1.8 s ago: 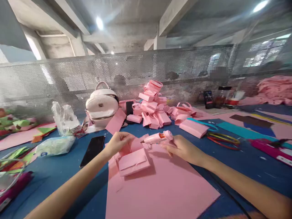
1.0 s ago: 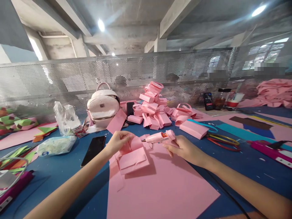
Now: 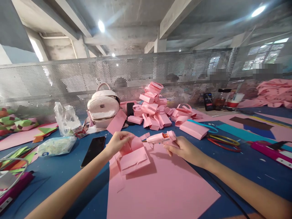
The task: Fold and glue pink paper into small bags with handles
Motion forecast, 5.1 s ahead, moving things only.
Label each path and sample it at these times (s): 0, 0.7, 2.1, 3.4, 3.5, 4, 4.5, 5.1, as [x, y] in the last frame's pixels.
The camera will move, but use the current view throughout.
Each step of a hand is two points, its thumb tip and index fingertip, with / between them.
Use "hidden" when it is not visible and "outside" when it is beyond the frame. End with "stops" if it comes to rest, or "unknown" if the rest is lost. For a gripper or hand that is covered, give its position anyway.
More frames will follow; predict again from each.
pink hot glue gun: [163, 138] [164, 138] [198, 139] stops
right hand: [163, 144]/[173, 157] [162, 143]/[171, 157] [207, 138]/[207, 139] [146, 144]/[142, 144] [146, 144]/[143, 145] [145, 143]/[150, 144] [144, 144]/[152, 145] [144, 146]/[152, 145]

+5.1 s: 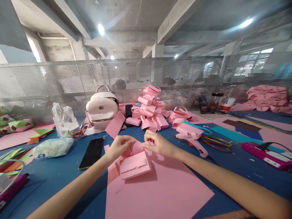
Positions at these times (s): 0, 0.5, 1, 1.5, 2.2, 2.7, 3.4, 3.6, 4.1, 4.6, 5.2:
right hand: [142, 146]/[150, 145] [144, 145]/[147, 141] [143, 144]/[143, 144] [148, 138]/[148, 143] [146, 138]/[146, 142] [148, 137]/[152, 144] [145, 142]/[146, 139] [144, 144]/[145, 141] [144, 146]/[145, 144] [146, 141]/[148, 143] [146, 143]/[148, 145]

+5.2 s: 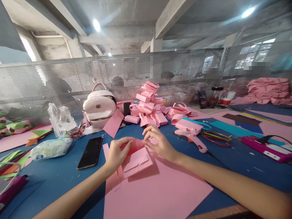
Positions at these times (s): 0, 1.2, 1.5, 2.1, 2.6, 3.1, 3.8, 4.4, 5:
small pink paper bag with handle: [136, 159] [138, 151] [138, 150] [136, 154] [136, 154] [136, 154] [134, 152] [132, 148] [132, 148]
left hand: [131, 140]/[136, 141] [138, 150]/[141, 152] [139, 152]/[141, 155] [133, 143]/[138, 144] [134, 144]/[138, 144] [133, 142]/[138, 143] [131, 140]/[135, 141] [127, 136]/[131, 137] [126, 136]/[131, 137]
right hand: [143, 141]/[146, 143] [146, 144]/[145, 143] [146, 144]/[144, 144] [144, 147]/[142, 144] [143, 146]/[142, 146] [144, 147]/[142, 146] [147, 140]/[143, 140] [149, 132]/[150, 137] [147, 132]/[149, 135]

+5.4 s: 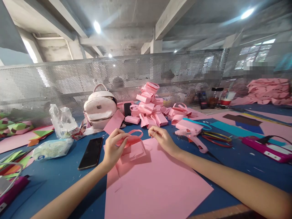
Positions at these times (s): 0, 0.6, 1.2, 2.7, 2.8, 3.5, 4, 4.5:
small pink paper bag with handle: [132, 148] [132, 148] [132, 148] [125, 140] [125, 140] [125, 141] stops
left hand: [126, 136]/[131, 137] [126, 136]/[131, 136] [126, 135]/[130, 136] [118, 129]/[122, 129] [118, 129]/[122, 129] [119, 130]/[123, 130] [119, 130]/[123, 131] [120, 131]/[124, 132]
right hand: [150, 130]/[152, 137] [147, 132]/[151, 136] [144, 136]/[144, 139] [149, 160]/[149, 160] [150, 159]/[149, 160] [150, 157]/[149, 158] [151, 146]/[151, 148] [150, 149]/[149, 152]

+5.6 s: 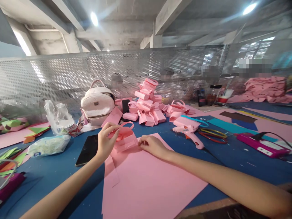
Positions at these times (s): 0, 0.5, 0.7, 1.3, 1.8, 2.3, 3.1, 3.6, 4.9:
right hand: [142, 147]/[140, 148] [143, 145]/[140, 147] [145, 148]/[144, 150] [148, 156]/[147, 156] [145, 158]/[146, 157] [147, 144]/[146, 146] [149, 148]/[148, 150] [146, 157]/[146, 156] [146, 157]/[145, 156]

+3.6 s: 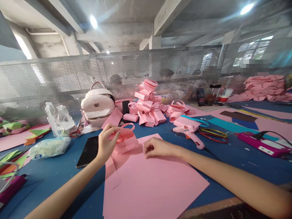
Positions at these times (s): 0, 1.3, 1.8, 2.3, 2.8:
right hand: [147, 158]/[146, 157] [146, 157]/[146, 157] [145, 155]/[144, 155] [146, 157]/[145, 158] [163, 173]/[165, 174]

